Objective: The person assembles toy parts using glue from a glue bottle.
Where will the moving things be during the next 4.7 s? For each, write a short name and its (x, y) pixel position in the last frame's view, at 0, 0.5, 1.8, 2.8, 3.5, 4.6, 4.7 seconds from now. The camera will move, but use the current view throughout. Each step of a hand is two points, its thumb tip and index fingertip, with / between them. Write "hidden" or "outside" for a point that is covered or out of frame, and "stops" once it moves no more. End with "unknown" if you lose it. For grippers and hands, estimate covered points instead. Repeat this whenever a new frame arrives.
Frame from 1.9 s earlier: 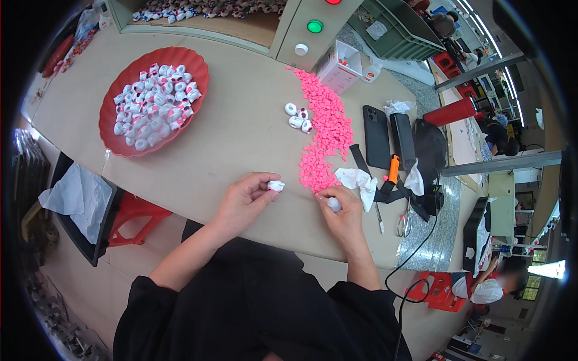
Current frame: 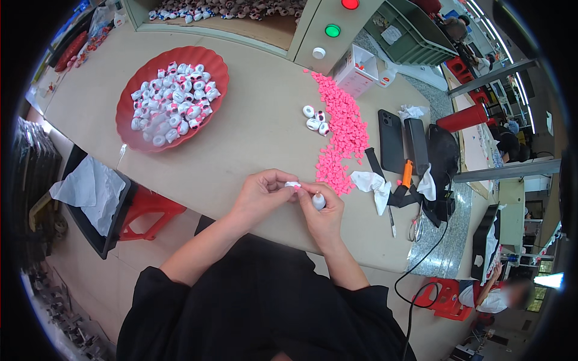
small glue bottle: (319, 200) (314, 205) (345, 193) (326, 199) stops
white toy head: (312, 124) (312, 124) (284, 180) hidden (287, 182) stops
left hand: (294, 189)/(298, 183) (294, 190)/(297, 185) (285, 190)/(288, 174) unknown
right hand: (302, 194)/(303, 187) (301, 195)/(301, 190) (342, 195)/(347, 187) (319, 203)/(330, 194) stops

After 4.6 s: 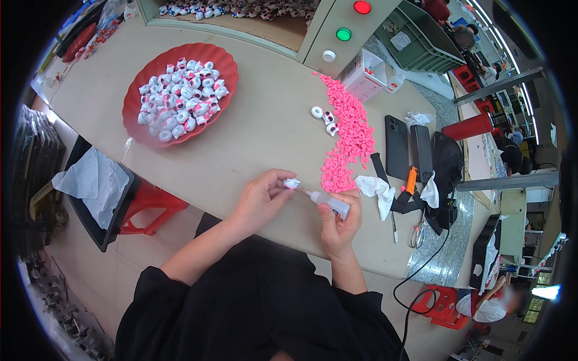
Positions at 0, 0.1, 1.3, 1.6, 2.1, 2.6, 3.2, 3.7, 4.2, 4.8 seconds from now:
small glue bottle: (331, 203) (330, 203) (358, 214) (353, 208) (339, 206) (327, 200) (324, 196) (308, 208) (311, 209) (304, 209)
small pink toy piece: hidden hidden hidden hidden (314, 196) (296, 194) (296, 190) (292, 192) stops
right hand: (320, 206)/(334, 199) (321, 206)/(334, 199) (345, 208)/(353, 203) (345, 204)/(351, 201) (320, 199)/(321, 195) (304, 196)/(306, 194) (301, 192)/(302, 190) (298, 195)/(300, 191) stops

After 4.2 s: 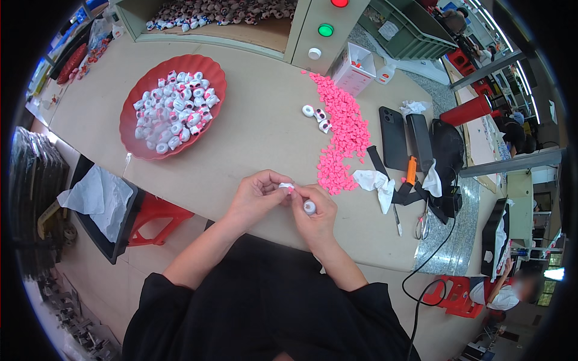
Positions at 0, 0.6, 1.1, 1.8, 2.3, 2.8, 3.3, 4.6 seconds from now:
small glue bottle: (310, 208) (302, 208) (327, 190) (343, 194) (330, 201) stops
white toy head: (308, 110) (308, 110) (307, 111) (288, 183) stops
left hand: (289, 190)/(292, 184) (285, 188)/(289, 181) (300, 120)/(302, 106) (289, 193)/(290, 178) (290, 194)/(290, 180) stops
right hand: (296, 196)/(296, 190) (294, 199)/(296, 191) (329, 193)/(328, 179) (342, 195)/(346, 187) (325, 205)/(333, 196) (323, 205)/(331, 195) stops

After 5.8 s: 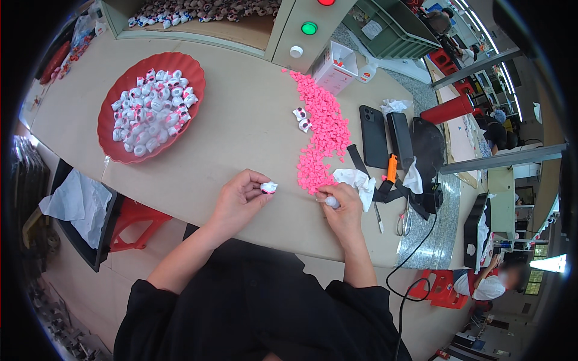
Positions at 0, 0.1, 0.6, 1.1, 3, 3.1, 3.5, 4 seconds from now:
small glue bottle: (331, 202) (330, 200) (327, 203) (329, 217) (296, 205) (295, 205) (287, 208) (293, 206)
small pink toy piece: hidden hidden (302, 191) (288, 232) (273, 192) stops
right hand: (322, 197)/(326, 192) (321, 197)/(325, 193) (306, 196)/(307, 193) (313, 209)/(314, 205) (278, 195)/(279, 186) stops

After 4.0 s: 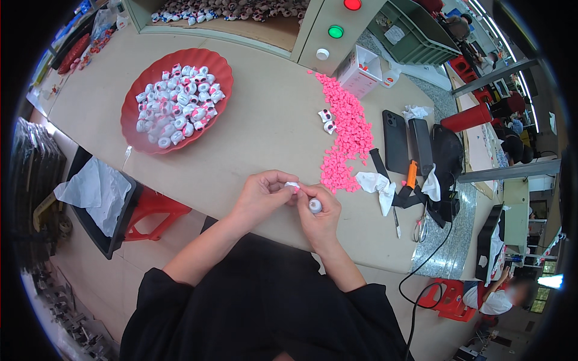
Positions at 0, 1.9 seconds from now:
small glue bottle: (315, 206) (368, 192)
white toy head: (330, 127) (303, 167)
left hand: (294, 189)/(299, 183) (303, 168)/(305, 162)
right hand: (300, 197)/(301, 189) (381, 192)/(376, 185)

